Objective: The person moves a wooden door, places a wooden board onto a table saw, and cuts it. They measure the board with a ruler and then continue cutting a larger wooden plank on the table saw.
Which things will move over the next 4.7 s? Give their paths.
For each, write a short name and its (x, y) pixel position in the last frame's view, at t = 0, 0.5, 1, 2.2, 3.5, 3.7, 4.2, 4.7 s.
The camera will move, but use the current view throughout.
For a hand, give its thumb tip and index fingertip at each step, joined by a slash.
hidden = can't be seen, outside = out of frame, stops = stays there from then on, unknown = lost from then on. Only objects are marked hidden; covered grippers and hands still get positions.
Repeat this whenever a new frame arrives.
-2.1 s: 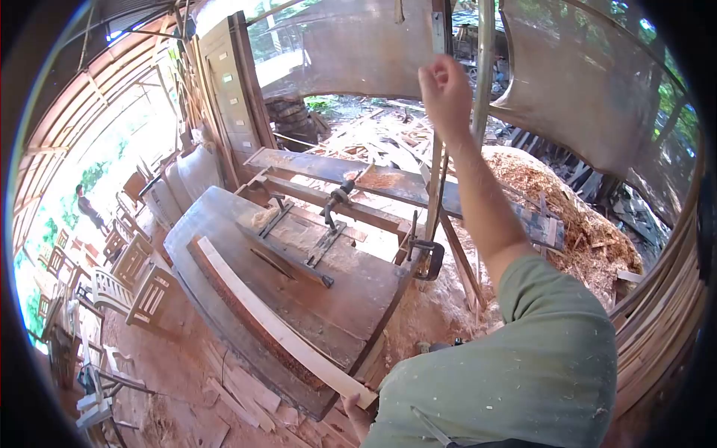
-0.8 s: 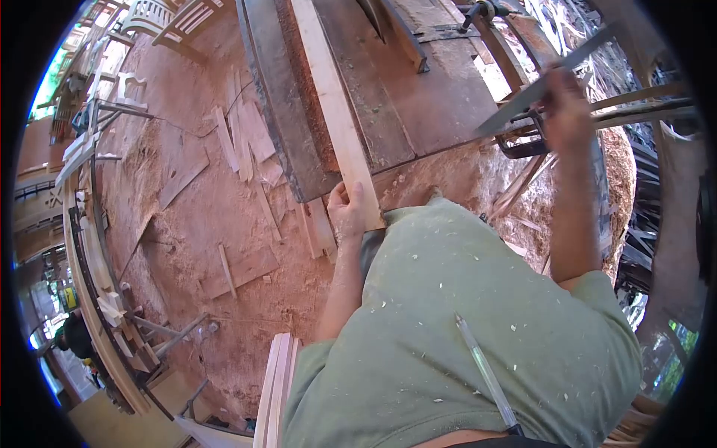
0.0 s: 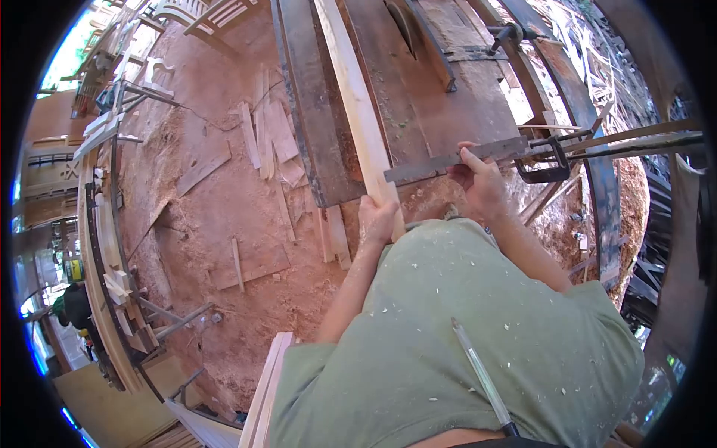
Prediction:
pale narrow wooden board: (360, 112) (369, 130) (369, 133) (358, 86) (359, 81) (359, 112) (337, 237) (302, 261)
steel ruler: (457, 160) (452, 158) (447, 160) (449, 160) (669, 146) hidden hidden hidden
left hand: (393, 201)/(384, 199) (362, 180)/(366, 174) (363, 172)/(367, 171) (376, 177)/(372, 173) (394, 198)/(389, 198) (391, 243)/(384, 236) (377, 372)/(366, 367) (352, 353)/(349, 350)
right hand: (464, 151)/(460, 146) (455, 151)/(450, 149) (445, 155)/(441, 153) (456, 148)/(447, 155) (643, 140)/(641, 138) (488, 189)/(487, 178) (333, 287)/(335, 283) (302, 267)/(308, 266)

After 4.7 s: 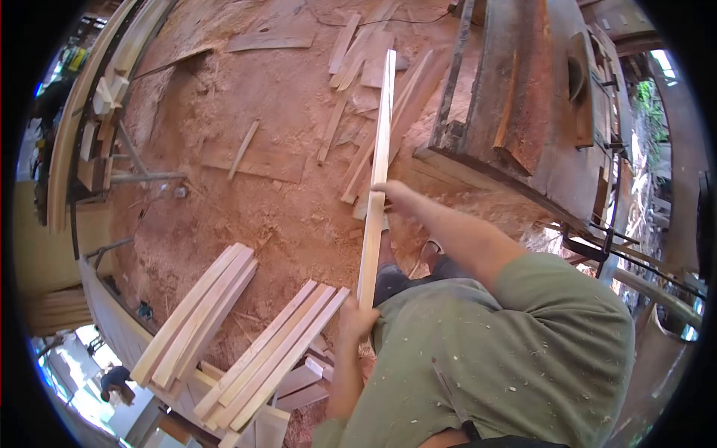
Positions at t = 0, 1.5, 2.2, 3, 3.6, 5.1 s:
pale narrow wooden board: (379, 185) (315, 329) hidden hidden hidden hidden
left hand: (373, 311)/(364, 306) (320, 284)/(317, 287) (294, 279)/(284, 281) (267, 244)/(258, 244) (279, 203)/(268, 204) (308, 94)/(300, 100)
right hand: (374, 190)/(374, 193) (492, 151)/(535, 148) (498, 155)/(535, 144) (500, 160)/(536, 144) (500, 162)/(536, 145) (491, 141)/(534, 147)

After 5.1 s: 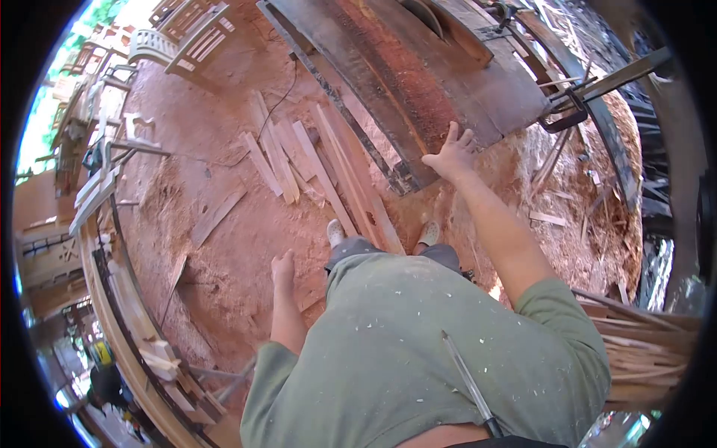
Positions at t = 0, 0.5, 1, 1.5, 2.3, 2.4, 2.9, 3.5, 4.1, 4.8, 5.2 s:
thick reddish-brown plank: (401, 76) (402, 72) (427, 108) (476, 157) (558, 238) (562, 238) (546, 195) (528, 172) (511, 152) (505, 139) (501, 132)
left hand: (290, 251)/(289, 257) (340, 329)/(342, 336) (358, 326)/(361, 330) (398, 319)/(395, 322) (502, 181)/(507, 182) (518, 185)/(519, 180) (511, 144)/(489, 154) unknown
right hand: (428, 157)/(458, 122) (428, 157)/(453, 121) (484, 215)/(493, 194) (518, 249)/(526, 232) (609, 316)/(599, 308) (606, 323)/(595, 315) (587, 317)/(574, 312) unknown

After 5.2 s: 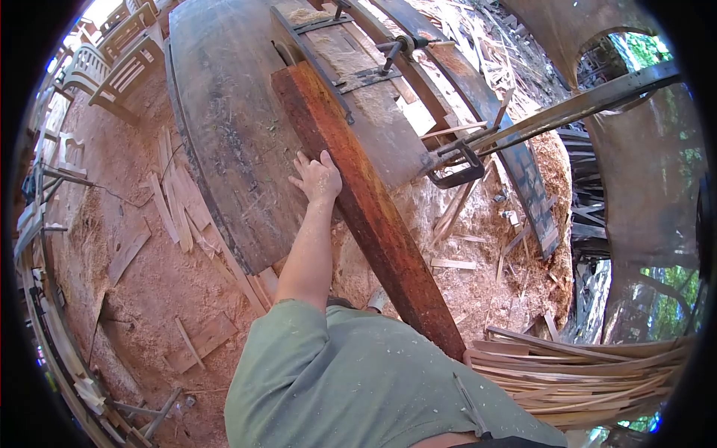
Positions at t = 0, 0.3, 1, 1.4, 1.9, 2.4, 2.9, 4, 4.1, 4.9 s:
thick reddish-brown plank: (363, 200) (360, 192) (353, 178) (349, 168) (342, 157) (339, 150) (340, 154) (356, 191) (357, 194) (360, 197)

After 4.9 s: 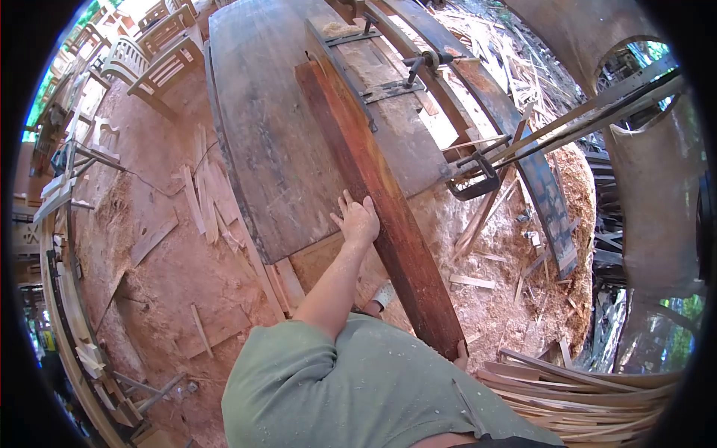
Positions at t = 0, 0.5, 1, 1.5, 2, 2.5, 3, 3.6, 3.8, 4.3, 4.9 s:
thick reddish-brown plank: (379, 199) (369, 177) (362, 166) (359, 160) (358, 155) (360, 154) (358, 149) (352, 141) (350, 140) (348, 133) (346, 127)
left hand: (367, 199)/(351, 203) (352, 166)/(334, 169) (346, 156)/(331, 161) (343, 149)/(333, 162) (339, 143)/(331, 156) unknown

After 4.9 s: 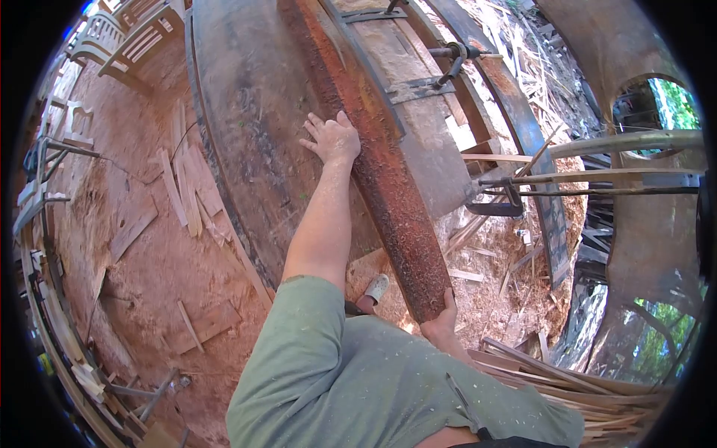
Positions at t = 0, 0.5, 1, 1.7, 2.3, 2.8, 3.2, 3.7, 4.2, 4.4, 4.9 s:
thick reddish-brown plank: (366, 134) (364, 132) (363, 132) (361, 128) (360, 122) (355, 119) (350, 112) (349, 110) (347, 104) (345, 101) (347, 97)
left hand: (340, 115)/(328, 127) (336, 108)/(325, 120) (333, 101)/(320, 112) (328, 95)/(314, 105) (327, 91)/(316, 104) (325, 87)/(313, 100) (322, 83)/(311, 95) (356, 152)/(335, 152) (353, 144)/(338, 152) (352, 142)/(339, 151) (347, 132)/(335, 143)
right hand: (451, 288)/(434, 282) (447, 283)/(432, 276) (444, 277)/(428, 271) (442, 270)/(423, 264) (441, 264)/(422, 259) (439, 262)/(423, 257) (435, 253)/(418, 250) (434, 246)/(414, 242) (432, 240)/(412, 238) (434, 234)/(412, 230) (427, 227)/(407, 226)

